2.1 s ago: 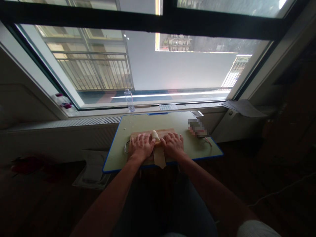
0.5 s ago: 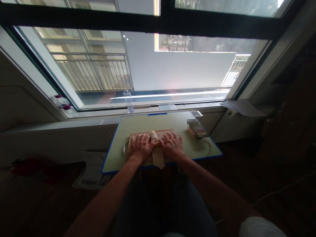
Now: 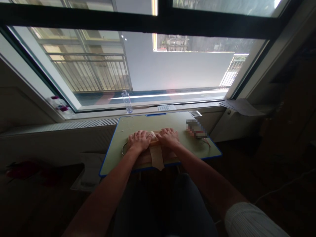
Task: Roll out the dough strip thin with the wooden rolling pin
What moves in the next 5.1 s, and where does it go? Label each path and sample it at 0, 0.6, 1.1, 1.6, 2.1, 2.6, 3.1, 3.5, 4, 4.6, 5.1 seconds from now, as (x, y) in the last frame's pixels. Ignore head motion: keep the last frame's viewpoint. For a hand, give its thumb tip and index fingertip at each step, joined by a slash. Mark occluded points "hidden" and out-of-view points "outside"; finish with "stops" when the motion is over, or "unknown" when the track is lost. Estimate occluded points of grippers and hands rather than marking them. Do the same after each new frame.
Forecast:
right hand: (156, 134)/(161, 131) (157, 134)/(161, 131) (159, 138)/(162, 135) (159, 137)/(162, 136) (157, 135)/(161, 133) (158, 137)/(161, 134) (158, 139)/(162, 137) (158, 138)/(162, 136) (158, 138)/(161, 136) (158, 139)/(162, 138) (157, 137)/(161, 135)

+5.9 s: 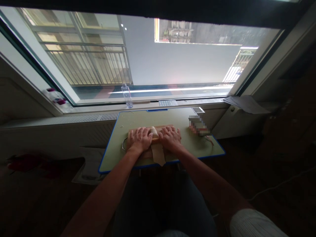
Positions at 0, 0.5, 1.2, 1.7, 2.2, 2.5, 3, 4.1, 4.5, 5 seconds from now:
left hand: (151, 134)/(150, 129) (149, 138)/(149, 132) (149, 132)/(149, 128) (148, 133)/(148, 128) (149, 135)/(148, 134) (149, 136)/(148, 135) (148, 137)/(146, 140) (150, 134)/(149, 130) (152, 141)/(149, 133) (148, 132)/(145, 128)

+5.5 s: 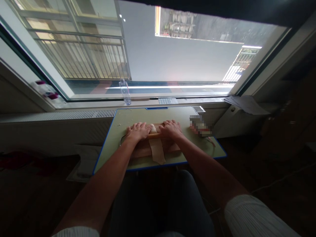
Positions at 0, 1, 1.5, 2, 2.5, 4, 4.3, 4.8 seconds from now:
wooden rolling pin: (154, 136) (155, 143) (156, 145) (157, 146) (155, 143) stops
left hand: (151, 125)/(146, 123) (153, 133)/(147, 129) (153, 137)/(147, 131) (153, 143)/(148, 135) (153, 135)/(147, 130) (153, 140)/(147, 134) (153, 138)/(148, 133) (153, 136)/(148, 131)
right hand: (161, 126)/(162, 124) (162, 134)/(164, 129) (162, 136)/(165, 130) (163, 141)/(166, 137) (161, 135)/(164, 129) (162, 139)/(165, 136) (161, 138)/(164, 135) (161, 136)/(164, 133)

